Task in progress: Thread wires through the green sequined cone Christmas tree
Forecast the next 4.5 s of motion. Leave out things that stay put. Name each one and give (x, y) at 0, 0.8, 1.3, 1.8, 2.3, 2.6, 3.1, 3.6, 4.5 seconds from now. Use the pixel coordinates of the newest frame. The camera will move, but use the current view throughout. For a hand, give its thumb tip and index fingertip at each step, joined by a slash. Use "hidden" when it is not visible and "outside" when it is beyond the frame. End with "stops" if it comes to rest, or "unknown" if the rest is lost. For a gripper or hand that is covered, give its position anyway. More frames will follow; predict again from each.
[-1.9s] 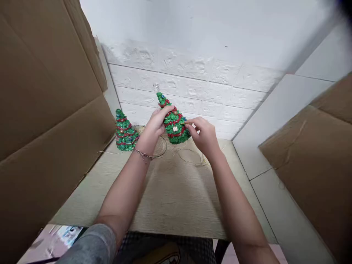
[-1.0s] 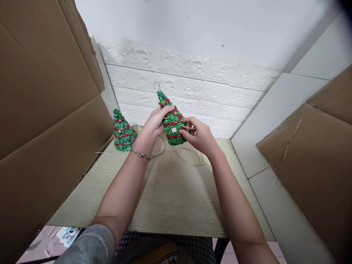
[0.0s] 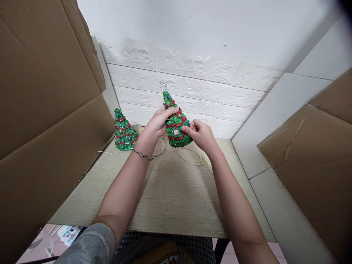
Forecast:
green sequined cone Christmas tree with star: (175, 124) (173, 123) (177, 121) (177, 117) (173, 119) (168, 119) (165, 118) (168, 120) (173, 125)
thin gold wire: (193, 136) (201, 154) (201, 154) (201, 154) (201, 154) (201, 154) (196, 150) (203, 133) (200, 109)
left hand: (181, 109)/(177, 112) (172, 109)/(170, 112) (179, 107)/(179, 99) (179, 105)/(176, 104) (175, 104)/(168, 106) (170, 104)/(164, 104) (167, 103)/(160, 102) (169, 104)/(164, 104) (174, 107)/(169, 110)
right hand: (181, 127)/(192, 132) (184, 143)/(186, 118) (180, 145)/(186, 119) (175, 139)/(188, 117) (172, 142)/(183, 118) (192, 128)/(193, 120) (194, 152)/(192, 152) (206, 131)/(204, 135) (207, 112)/(202, 114)

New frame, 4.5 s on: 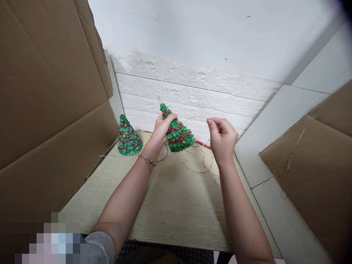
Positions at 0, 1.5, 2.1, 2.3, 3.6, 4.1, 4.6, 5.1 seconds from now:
green sequined cone Christmas tree with star: (176, 131) (172, 130) (171, 131) (171, 131) (171, 130) (173, 130) (166, 126) (162, 122)
thin gold wire: (205, 120) (195, 131) (191, 134) (191, 134) (194, 131) (188, 135) (190, 135) (189, 131)
left hand: (178, 115)/(173, 117) (172, 113)/(168, 116) (170, 114)/(167, 118) (170, 114)/(167, 119) (172, 114)/(167, 116) (177, 115)/(171, 115) (166, 109)/(161, 112) (165, 108)/(155, 106)
right hand: (210, 120)/(206, 122) (197, 131)/(194, 132) (192, 134)/(189, 135) (193, 134)/(188, 135) (197, 129)/(193, 133) (187, 135)/(186, 138) (193, 139)/(190, 136) (192, 131)/(191, 133)

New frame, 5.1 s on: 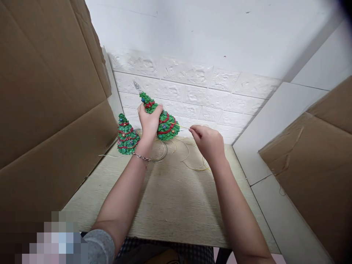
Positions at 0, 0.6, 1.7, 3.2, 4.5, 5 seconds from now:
green sequined cone Christmas tree with star: (161, 120) (172, 122) (180, 133) (180, 134) (181, 133) (182, 136)
thin gold wire: (188, 129) (187, 130) (194, 125) (195, 133) (196, 133) (196, 144)
left hand: (164, 106)/(153, 104) (176, 111)/(166, 100) (178, 114)/(175, 119) (182, 116)/(178, 119) (184, 117)/(178, 119) (189, 120)/(183, 121)
right hand: (191, 129)/(190, 132) (188, 130)/(188, 136) (200, 120)/(195, 120) (193, 126)/(191, 130) (194, 123)/(196, 130) (187, 129)/(193, 124)

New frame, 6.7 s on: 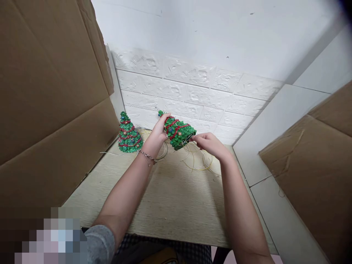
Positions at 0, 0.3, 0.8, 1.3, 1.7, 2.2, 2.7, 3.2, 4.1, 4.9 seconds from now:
green sequined cone Christmas tree with star: (177, 131) (177, 131) (176, 131) (177, 131) (177, 132) (180, 129) (179, 128) (176, 124) (180, 125) (183, 126)
thin gold wire: (193, 144) (195, 148) (206, 156) (209, 158) (209, 142) (199, 148) (193, 142) (175, 140) (177, 140) (180, 140)
left hand: (173, 113)/(170, 119) (175, 114)/(171, 118) (183, 118)/(177, 117) (182, 119)/(177, 118) (183, 119)/(178, 115) (182, 113)/(177, 111) (177, 108)/(172, 112) (171, 109)/(164, 112) (173, 108)/(168, 111) (178, 111)/(170, 115)
right hand: (191, 136)/(188, 143) (194, 144)/(191, 149) (208, 156)/(210, 155) (211, 157)/(213, 157) (208, 131)/(207, 134) (196, 131)/(197, 130) (201, 124)/(197, 127) (172, 138)/(174, 140) (175, 140)/(180, 143) (179, 137)/(183, 142)

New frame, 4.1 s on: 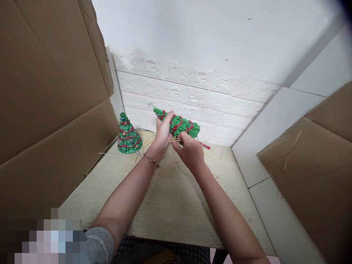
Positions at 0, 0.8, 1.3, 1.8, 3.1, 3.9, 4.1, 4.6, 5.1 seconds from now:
thin gold wire: (176, 141) (179, 141) (178, 140) (198, 143) (191, 144) (194, 144) (195, 144) (210, 153) (204, 156)
right hand: (174, 141)/(179, 144) (179, 138)/(183, 143) (175, 141)/(181, 141) (199, 126)/(204, 140) (186, 141)/(179, 139) (189, 142)/(187, 146) (190, 143)/(190, 147) (205, 131)/(203, 135) (199, 131)/(197, 138)

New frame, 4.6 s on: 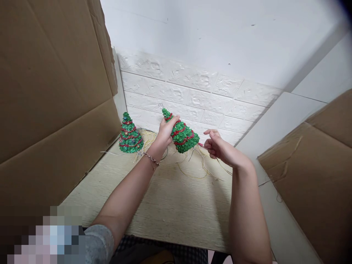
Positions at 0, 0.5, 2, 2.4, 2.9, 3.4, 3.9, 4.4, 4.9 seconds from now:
green sequined cone Christmas tree with star: (181, 133) (180, 132) (179, 131) (179, 131) (180, 132) (178, 128) (176, 127) (182, 130) (174, 124)
thin gold wire: (212, 155) (205, 157) (194, 141) (193, 141) (195, 139) (192, 137) (195, 133) stops
left hand: (181, 116)/(176, 118) (182, 116)/(174, 116) (180, 113)/(174, 115) (182, 115)/(175, 116) (184, 116)/(176, 116) (177, 111)/(170, 113) (171, 109)/(164, 113) (184, 113)/(175, 114) (169, 105)/(161, 108)
right hand: (207, 133)/(205, 137) (201, 132)/(199, 139) (192, 134)/(191, 137) (192, 136)/(187, 137) (195, 137)/(188, 130) (191, 134)/(189, 127) (195, 132)/(193, 131) (195, 133)/(189, 132) (193, 136)/(195, 137)

